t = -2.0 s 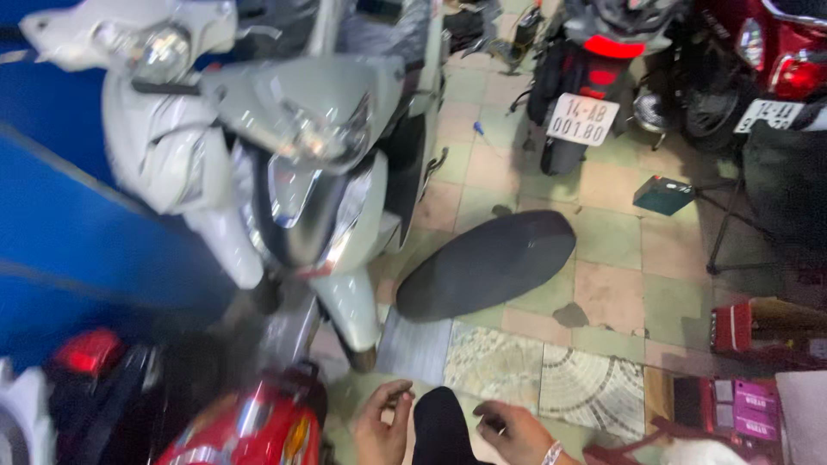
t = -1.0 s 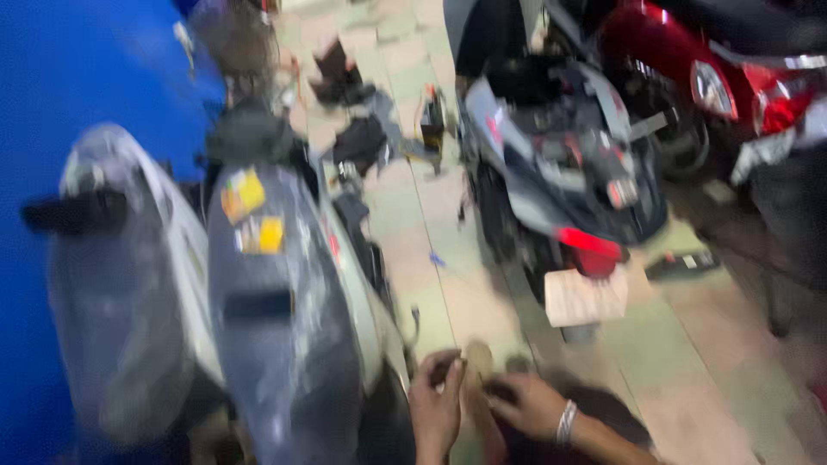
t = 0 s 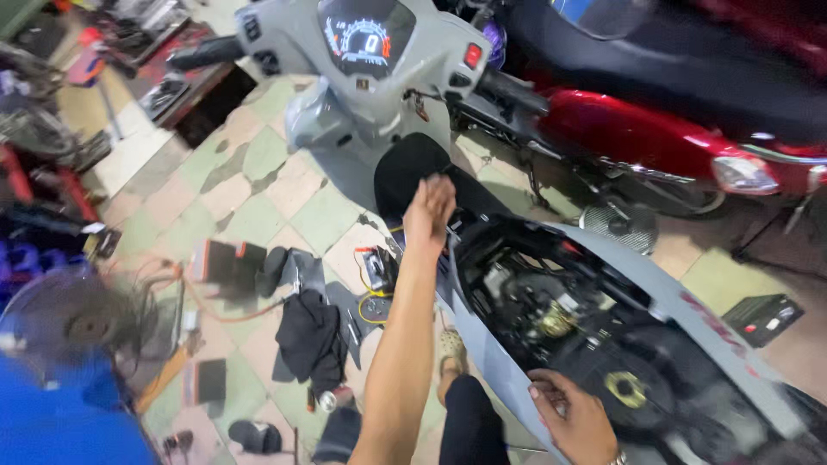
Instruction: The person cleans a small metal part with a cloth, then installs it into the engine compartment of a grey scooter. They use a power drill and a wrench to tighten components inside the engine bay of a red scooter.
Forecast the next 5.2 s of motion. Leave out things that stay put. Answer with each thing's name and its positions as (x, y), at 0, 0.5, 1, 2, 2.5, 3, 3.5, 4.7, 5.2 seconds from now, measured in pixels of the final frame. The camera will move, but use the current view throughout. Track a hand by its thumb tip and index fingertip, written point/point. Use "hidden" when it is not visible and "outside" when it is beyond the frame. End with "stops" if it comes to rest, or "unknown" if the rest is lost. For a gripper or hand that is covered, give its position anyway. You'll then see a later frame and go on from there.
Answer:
cordless power drill: outside outside outside outside (593, 403) (536, 429) (499, 404) (461, 349) outside
silver combination wrench: hidden hidden hidden (408, 220) (408, 220) (408, 220) (408, 220) (407, 208) (630, 441)
scooter ignition key: (415, 101) (419, 101) (423, 102) (438, 85) hidden hidden hidden hidden hidden
left hand: (420, 186)/(437, 180) (424, 94)/(434, 86) (414, 99)/(432, 91) (545, 363)/(547, 363) (491, 337)/(495, 337) (495, 301)/(498, 303) (478, 304)/(482, 306) (415, 227)/(402, 217) outside
right hand: (533, 391)/(534, 372) (475, 332)/(486, 325) (490, 357)/(499, 343) outside (544, 402)/(552, 388) (502, 426)/(514, 423) (494, 427)/(516, 411) (472, 370)/(483, 358) outside

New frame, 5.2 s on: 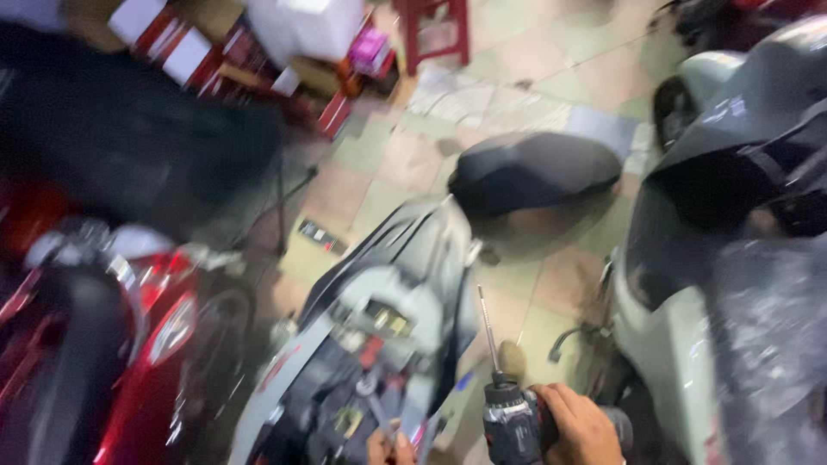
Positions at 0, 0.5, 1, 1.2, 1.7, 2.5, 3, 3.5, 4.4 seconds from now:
cordless power drill: (517, 424) (653, 233) (697, 21) outside outside outside outside outside outside
silver combination wrench: (385, 424) (500, 222) (605, 19) outside outside outside outside outside outside
left hand: (427, 416)/(423, 407) (518, 235)/(517, 239) (616, 11)/(614, 22) outside outside outside outside outside outside
right hand: (552, 425)/(537, 385) (682, 250)/(686, 214) (715, 33)/(732, 4) outside outside outside outside outside outside

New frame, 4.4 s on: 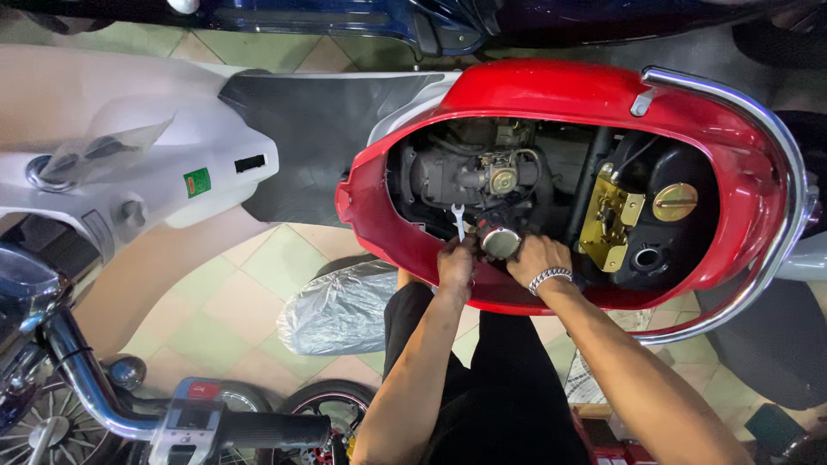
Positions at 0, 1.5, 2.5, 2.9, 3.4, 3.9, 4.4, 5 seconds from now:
cordless power drill: (499, 236) (502, 250) (502, 243) (496, 246) (492, 245) (507, 253) (544, 225) (532, 235)
silver combination wrench: (460, 226) (435, 213) (439, 214) (437, 214) (436, 213) (432, 216) stops
left hand: (471, 234)/(478, 237) (439, 227)/(443, 236) (443, 231)/(447, 237) (441, 232)/(444, 238) (438, 231)/(444, 234) stops
right hand: (513, 258)/(525, 253) (475, 238)/(476, 240) (482, 224)/(477, 233) (479, 230)/(473, 238) (474, 229)/(472, 235) (481, 239)/(476, 239) (513, 220)/(512, 221) (506, 218)/(506, 219)

